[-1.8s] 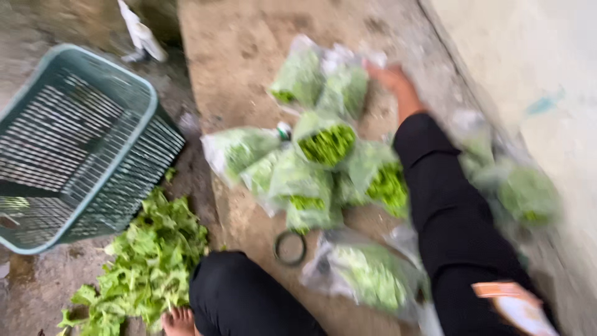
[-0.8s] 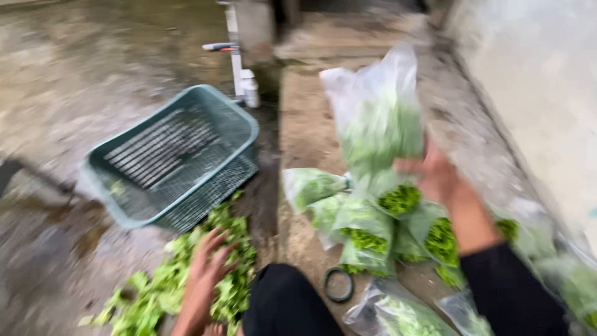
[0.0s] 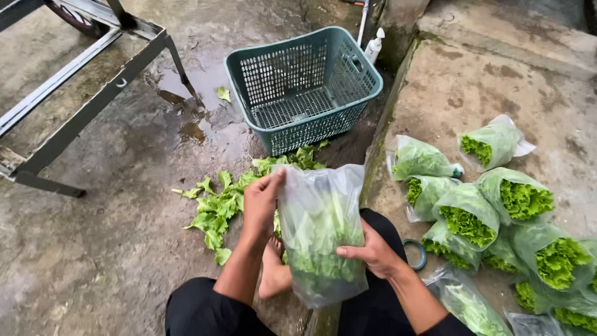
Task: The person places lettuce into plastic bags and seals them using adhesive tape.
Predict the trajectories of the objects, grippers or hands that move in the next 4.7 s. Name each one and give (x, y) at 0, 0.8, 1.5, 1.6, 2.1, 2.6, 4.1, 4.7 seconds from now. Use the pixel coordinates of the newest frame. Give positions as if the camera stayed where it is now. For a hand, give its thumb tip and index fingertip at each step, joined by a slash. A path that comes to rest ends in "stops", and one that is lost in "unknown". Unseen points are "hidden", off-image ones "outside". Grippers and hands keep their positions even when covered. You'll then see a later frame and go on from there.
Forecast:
clear plastic bag of lettuce: (322, 238) (333, 263) (336, 285) (335, 287) (339, 294) (348, 284) (405, 312) (415, 301)
left hand: (285, 178)/(291, 185) (323, 202)/(327, 191) (329, 215)/(321, 198) (338, 226)/(327, 216) (329, 224)/(325, 224) (336, 231)/(331, 213) (346, 247)/(346, 236) (349, 247)/(348, 246)
right hand: (341, 255)/(339, 222) (380, 237)/(341, 229) (334, 235)/(324, 229) (332, 239)/(325, 228) (340, 280)/(324, 230) (337, 228)/(324, 225) (342, 283)/(343, 239) (344, 255)/(357, 260)

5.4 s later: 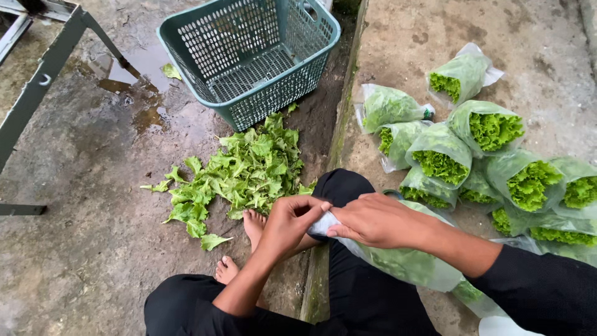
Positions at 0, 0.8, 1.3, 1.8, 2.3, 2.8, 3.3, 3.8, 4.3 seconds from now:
clear plastic bag of lettuce: (406, 257) (520, 299) (534, 282) (441, 260) (390, 266) (408, 268) (403, 271) (401, 274) (444, 276)
roll of green adhesive tape: (392, 195) (392, 195) (395, 205) (362, 205) (345, 191) (353, 197) (343, 193) (344, 200) (351, 247)
left hand: (327, 208)/(324, 214) (403, 205)/(399, 203) (395, 212)/(393, 213) (357, 205)/(363, 201) (338, 203)/(341, 194) (338, 209)/(337, 207) (339, 215)/(337, 212) (332, 209)/(338, 199) (340, 243)/(357, 230)
right hand: (331, 235)/(337, 226) (461, 245)/(451, 252) (497, 225)/(495, 242) (402, 207)/(398, 226) (367, 226)/(361, 227) (368, 237)/(367, 228) (365, 222)/(371, 231) (375, 225)/(372, 232) (391, 218)/(388, 242)

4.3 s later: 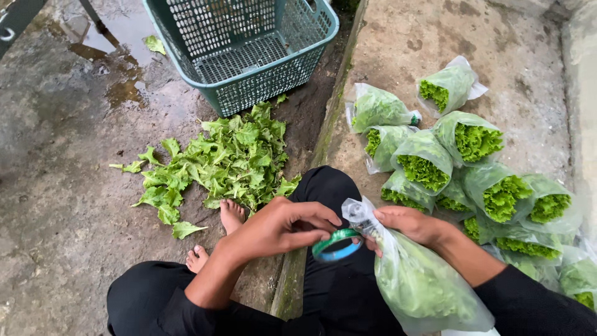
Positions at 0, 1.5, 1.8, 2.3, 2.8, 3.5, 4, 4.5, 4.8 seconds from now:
clear plastic bag of lettuce: (422, 280) (425, 288) (420, 281) (407, 287) (407, 286) (413, 278) (422, 281) (444, 237) (425, 225)
roll of green adhesive tape: (337, 245) (351, 279) (335, 266) (341, 220) (349, 217) (352, 211) (344, 213) (366, 251) (347, 215)
left hand: (326, 241)/(345, 229) (341, 262)/(346, 265) (341, 252)/(340, 252) (332, 229)/(328, 230) (338, 247)/(333, 246) (336, 252)/(340, 248) (324, 232)/(336, 229) (363, 288)/(367, 277) (352, 250)/(358, 245)
right hand: (375, 219)/(370, 242) (359, 230)/(365, 255) (357, 231)/(359, 252) (334, 269)/(357, 270) (340, 256)/(364, 261) (342, 247)/(369, 253) (348, 257)/(377, 259) (370, 206)/(395, 207) (339, 243)/(357, 241)

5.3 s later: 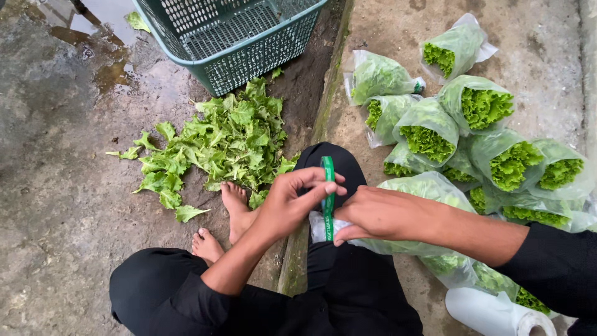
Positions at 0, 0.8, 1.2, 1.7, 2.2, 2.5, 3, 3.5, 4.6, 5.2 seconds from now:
clear plastic bag of lettuce: (415, 213) (412, 224) (367, 227) (294, 200) (281, 218) (280, 203) (271, 210) (275, 226) hidden (298, 198)
roll of green adhesive tape: (327, 182) (327, 189) (333, 152) (311, 142) (305, 142) (301, 142) (301, 140) (296, 146) hidden (369, 177)
left hand: (335, 190)/(343, 184) (331, 180)/(342, 180) (306, 188)/(304, 172) (288, 163)/(282, 151) (299, 178)/(287, 150) (292, 176)/(271, 135) (284, 184)/(275, 158) (273, 184)/(263, 170) (240, 203)/(238, 204) (254, 144)/(266, 149)
right hand: (332, 244)/(357, 234) (334, 260)/(362, 244) (329, 185)/(344, 197) (317, 176)/(322, 163) (293, 174)/(304, 181) (286, 171)/(297, 178) (286, 176)/(299, 184) (278, 178)/(294, 189) (388, 136)/(387, 143) (364, 182)/(350, 160)

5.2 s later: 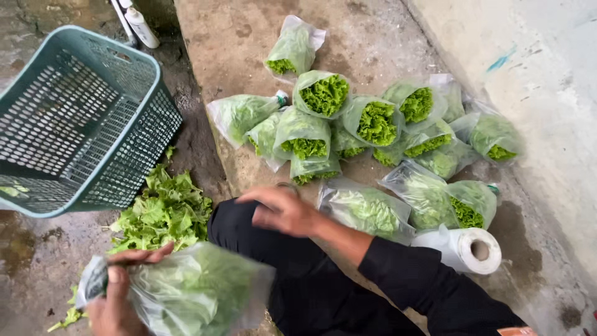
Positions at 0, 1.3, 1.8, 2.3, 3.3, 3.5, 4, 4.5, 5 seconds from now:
clear plastic bag of lettuce: (191, 289) hidden (379, 68) (365, 81) stops
clear plastic bag of lettuce: (291, 50) (291, 50) (291, 50) (291, 50) (257, 31) (241, 74) (223, 206) (208, 267) (215, 292)
right hand: (256, 224)/(243, 206) (352, 72)/(356, 60) (340, 40)/(353, 61) (289, 10)/(311, 2) (279, 36)/(275, 33) (259, 59)/(255, 59) (258, 178)/(241, 180) (229, 280)/(211, 235) (247, 297)/(221, 283)

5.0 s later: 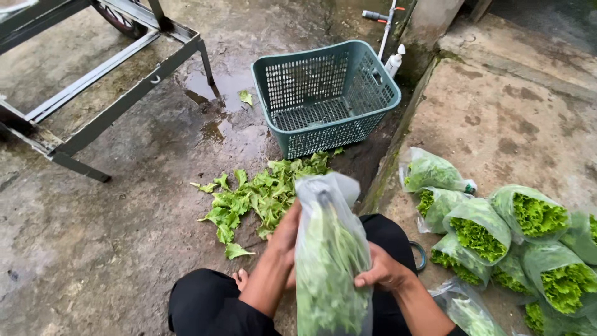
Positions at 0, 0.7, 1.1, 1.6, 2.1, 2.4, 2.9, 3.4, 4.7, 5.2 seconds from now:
clear plastic bag of lettuce: (331, 261) (338, 257) (363, 281) (413, 315) (399, 316) (393, 313) (410, 319) (509, 313) (435, 300) (397, 279)
roll of green adhesive tape: (415, 256) (415, 256) (415, 256) (415, 256) (415, 256) (415, 256) (415, 256) hidden (389, 231) (376, 213)
left hand: (309, 196)/(338, 204) (341, 218)/(319, 209) (314, 253)/(316, 209) (365, 278)/(351, 275) (332, 238)/(334, 236) (349, 241)/(351, 238) (352, 255)/(346, 244) (464, 233)/(457, 226) (382, 226)/(391, 228) (357, 225)/(358, 211)
right hand: (358, 288)/(337, 260) (343, 218)/(336, 204) (345, 223)/(331, 223) (334, 269)/(325, 273) (338, 276)/(334, 249) (339, 271)/(344, 241) (351, 273)/(361, 272) (465, 244)/(447, 246) (444, 269)/(414, 279) (404, 270)/(387, 256)

